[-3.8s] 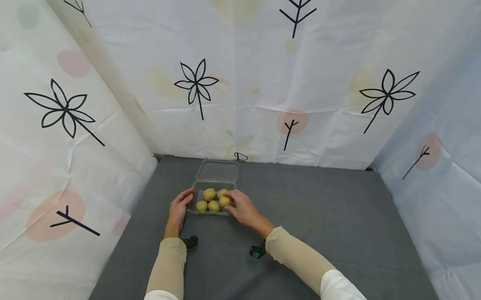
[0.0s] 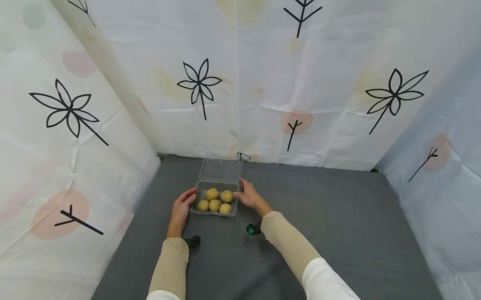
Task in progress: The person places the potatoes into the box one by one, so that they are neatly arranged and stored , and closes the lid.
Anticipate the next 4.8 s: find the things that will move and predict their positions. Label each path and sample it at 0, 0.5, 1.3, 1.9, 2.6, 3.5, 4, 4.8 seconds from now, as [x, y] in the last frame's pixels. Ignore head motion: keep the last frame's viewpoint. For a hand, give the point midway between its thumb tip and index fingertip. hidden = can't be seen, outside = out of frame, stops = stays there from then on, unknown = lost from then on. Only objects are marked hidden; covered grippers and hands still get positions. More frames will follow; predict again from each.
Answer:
clear plastic box with hinged lid: [218, 187] [218, 185] [216, 188] [214, 191] [214, 196] stops
left hand: [193, 192] [193, 192] [193, 192] [194, 192] [191, 192] [189, 190] [188, 193] [190, 203]
right hand: [237, 186] [236, 186] [235, 185] [234, 185] [231, 190] [234, 194] [233, 198] [236, 202]

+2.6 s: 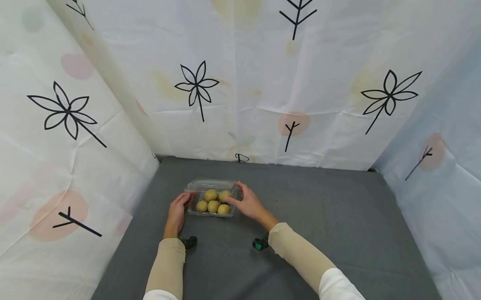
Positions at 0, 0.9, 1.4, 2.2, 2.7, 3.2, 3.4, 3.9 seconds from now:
left hand: [189, 193] [187, 192] [186, 195] [188, 204] stops
right hand: [230, 191] [232, 195] [232, 199] [234, 203] [230, 218] stops

